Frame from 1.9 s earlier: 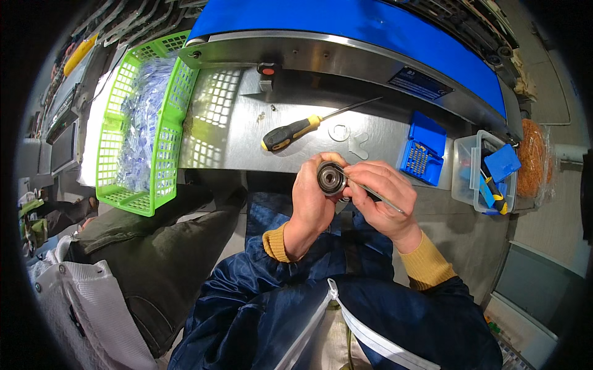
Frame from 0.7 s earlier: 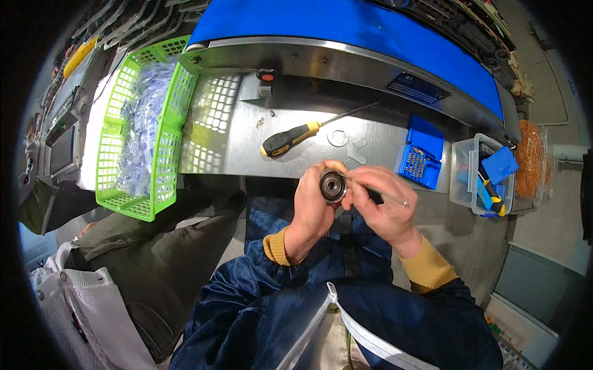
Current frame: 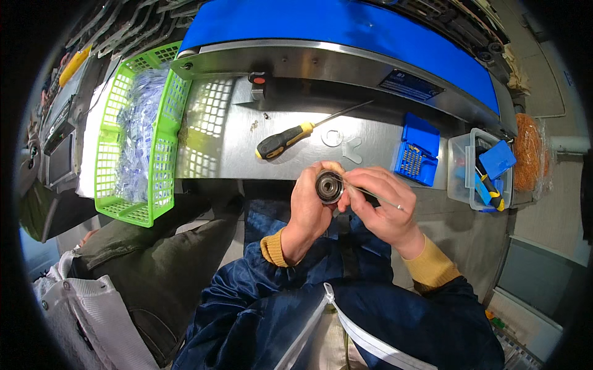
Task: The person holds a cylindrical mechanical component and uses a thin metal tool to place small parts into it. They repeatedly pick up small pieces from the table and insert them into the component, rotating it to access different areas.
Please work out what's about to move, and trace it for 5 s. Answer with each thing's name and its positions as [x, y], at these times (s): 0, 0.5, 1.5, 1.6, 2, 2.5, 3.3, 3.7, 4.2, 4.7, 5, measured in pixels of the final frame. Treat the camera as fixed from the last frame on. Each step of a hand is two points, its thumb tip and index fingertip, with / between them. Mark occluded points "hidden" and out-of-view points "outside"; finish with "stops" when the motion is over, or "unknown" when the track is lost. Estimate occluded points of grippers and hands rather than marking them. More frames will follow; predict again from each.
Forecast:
metal tweezers: [372, 194] [380, 157] [377, 158] [379, 159] [382, 193] [373, 186] [372, 175] [371, 174] [363, 170] [401, 129] [380, 112]
black ring: [329, 186] [331, 188] [332, 187] [332, 187] [329, 186] [331, 189] [336, 193] [336, 194] [338, 195] [362, 147] [355, 127]
left hand: [313, 163]/[339, 172] [316, 163]/[343, 173] [318, 163]/[344, 175] [317, 163]/[344, 174] [315, 162]/[342, 173] [318, 163]/[346, 177] [323, 166]/[350, 182] [322, 165]/[352, 180] [325, 168]/[352, 183] [321, 166]/[344, 180] [317, 168]/[339, 181]
right hand: [350, 191]/[353, 176] [362, 165]/[358, 158] [363, 165]/[356, 160] [364, 165]/[357, 160] [359, 201]/[355, 189] [353, 199]/[345, 191] [356, 194]/[347, 192] [355, 195]/[347, 192] [353, 193]/[344, 186] [385, 142]/[378, 134] [366, 121]/[365, 115]

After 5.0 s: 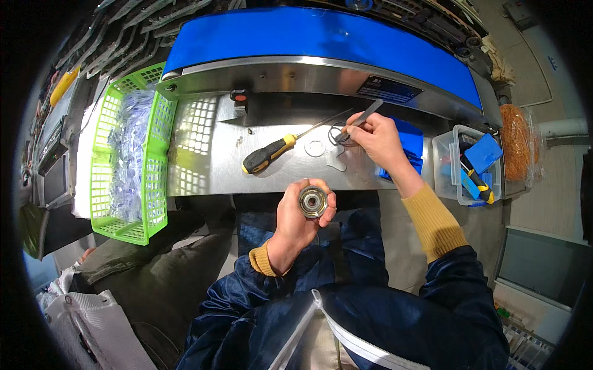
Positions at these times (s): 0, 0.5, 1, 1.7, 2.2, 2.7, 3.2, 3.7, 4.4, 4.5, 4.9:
cylindrical metal component: [312, 202] [313, 198] [318, 198] [314, 177] [306, 160] [305, 160] [310, 163] [314, 165] [312, 166] [313, 168] [318, 174]
metal tweezers: [361, 118] [393, 148] [406, 192] [392, 191] [381, 196] [362, 210] [365, 202] [369, 195] [373, 185] [376, 188] [374, 196]
left hand: [302, 179]/[325, 189] [304, 176]/[326, 186] [309, 177]/[330, 184] [306, 159]/[324, 160] [298, 144]/[315, 143] [298, 144]/[314, 141] [301, 145]/[319, 145] [304, 149]/[326, 147] [300, 149]/[322, 147] [300, 149]/[323, 148] [301, 155]/[325, 154]
right hand: [348, 128]/[347, 123] [378, 154]/[373, 144] [392, 193]/[390, 184] [372, 200]/[358, 194] [350, 207]/[357, 190] [333, 214]/[338, 194] [338, 201]/[338, 191] unknown

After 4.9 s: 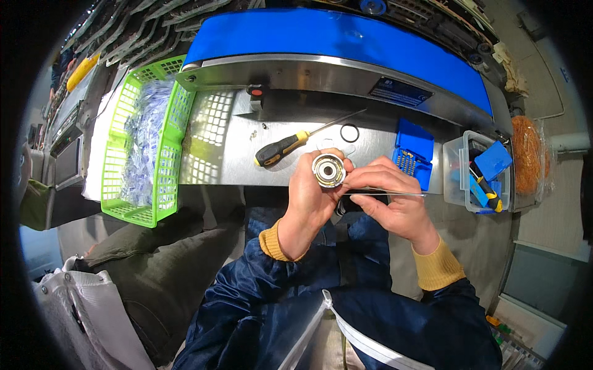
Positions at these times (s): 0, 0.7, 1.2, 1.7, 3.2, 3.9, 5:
metal tweezers: [382, 193] [377, 196] [375, 196] [373, 191] [365, 179] stops
right hand: [354, 200]/[352, 185] [351, 202]/[348, 186] [350, 203]/[347, 187] [350, 199]/[346, 183] [344, 191]/[339, 176] stops

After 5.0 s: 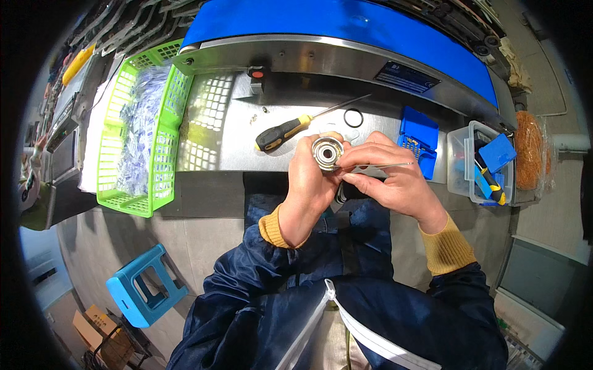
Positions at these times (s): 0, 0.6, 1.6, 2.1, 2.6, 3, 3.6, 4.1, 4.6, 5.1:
metal tweezers: [372, 166] [371, 169] [373, 160] [373, 188] [364, 195] stops
right hand: [349, 180]/[344, 164] [350, 183]/[344, 167] [351, 179]/[344, 163] [344, 180]/[348, 169] [337, 184]/[338, 176] [336, 184]/[338, 174] [340, 182]/[344, 172] stops

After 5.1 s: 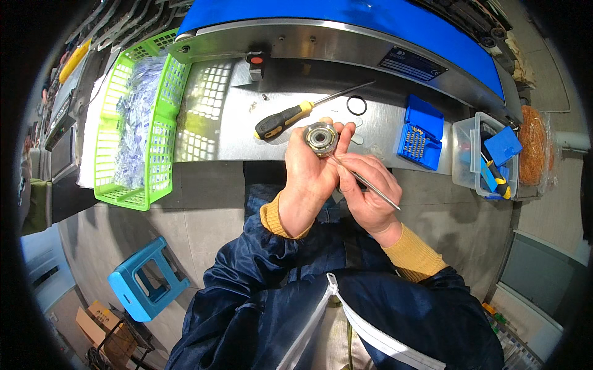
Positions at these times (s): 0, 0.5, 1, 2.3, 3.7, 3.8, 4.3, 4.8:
metal tweezers: [365, 182] [366, 181] [365, 185] [364, 185] [399, 129] [394, 122] [412, 131] [365, 187]
right hand: [339, 169]/[345, 158] [339, 168]/[344, 158] [341, 169]/[345, 160] [340, 171]/[345, 161] [382, 126]/[382, 123] [379, 123]/[379, 119] [386, 130]/[390, 119] [340, 170]/[347, 161]

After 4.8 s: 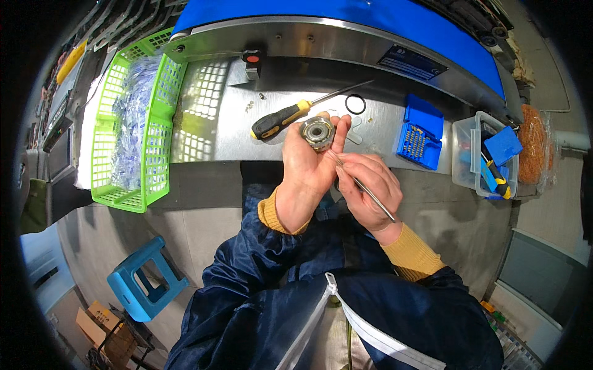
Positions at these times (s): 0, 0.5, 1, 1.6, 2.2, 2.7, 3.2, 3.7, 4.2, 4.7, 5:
cylindrical metal component: [317, 132] [318, 133] [319, 134] [319, 133] [316, 135] [310, 138] [301, 141] [307, 145] [309, 146] stops
metal tweezers: [364, 189] [362, 188] [362, 186] [361, 188] [409, 159] [400, 106] [454, 154] [438, 160] [439, 158] [442, 159] [438, 154]
left hand: [310, 116]/[324, 116] [309, 117]/[323, 116] [310, 118]/[325, 115] [310, 118]/[327, 116] [309, 117]/[322, 115] [304, 122]/[319, 119] [295, 123]/[314, 122] [302, 129]/[320, 126] [303, 129]/[323, 127] [300, 128]/[323, 126] [304, 128]/[326, 126]
right hand: [338, 171]/[346, 162] [336, 168]/[344, 161] [336, 168]/[343, 160] [339, 169]/[345, 161] [382, 147]/[388, 142] [390, 112]/[393, 113] [435, 149]/[435, 145] [421, 157]/[421, 150] [423, 154]/[423, 148] [431, 155]/[432, 150] [426, 155]/[429, 150]

